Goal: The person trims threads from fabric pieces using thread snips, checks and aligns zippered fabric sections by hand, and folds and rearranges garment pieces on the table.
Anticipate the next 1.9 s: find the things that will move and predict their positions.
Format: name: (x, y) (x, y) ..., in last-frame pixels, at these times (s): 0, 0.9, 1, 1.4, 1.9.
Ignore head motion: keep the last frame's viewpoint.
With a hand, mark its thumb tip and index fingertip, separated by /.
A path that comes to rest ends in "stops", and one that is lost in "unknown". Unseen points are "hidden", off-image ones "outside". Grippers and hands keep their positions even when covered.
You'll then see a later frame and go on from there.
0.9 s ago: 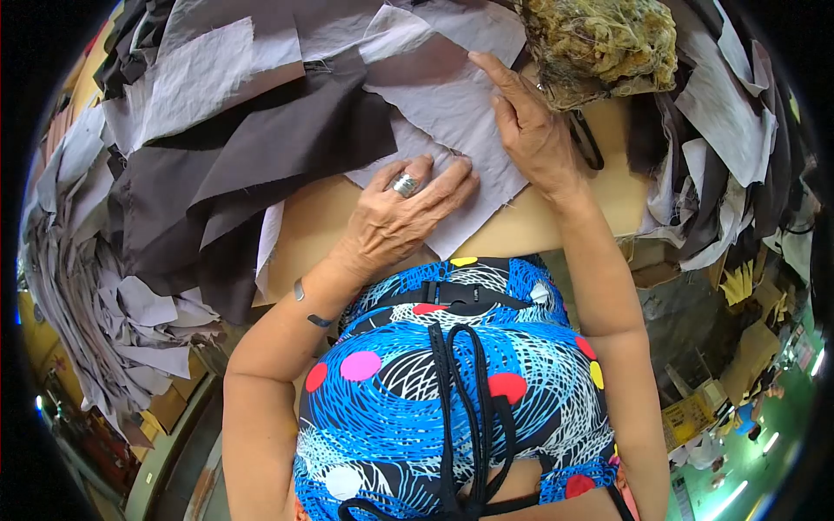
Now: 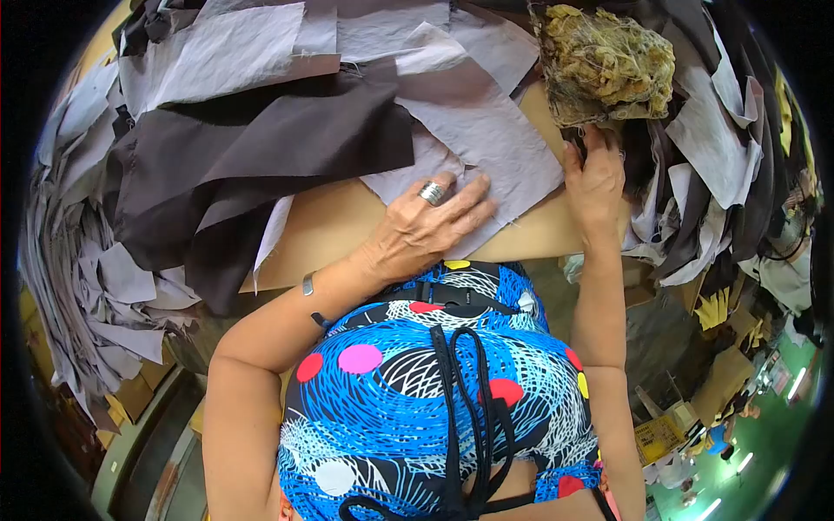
black thread snips: (581, 141) (518, 138) (514, 138) (511, 143) (490, 178)
left hand: (457, 224)/(489, 203) (379, 60)/(367, 40) (374, 48)/(361, 31) (353, 50)/(346, 32) (455, 238)/(478, 210)
right hand: (573, 144)/(582, 124) (512, 149)/(513, 133) (509, 150)/(511, 135) (507, 155)/(506, 131) (505, 192)/(495, 156)

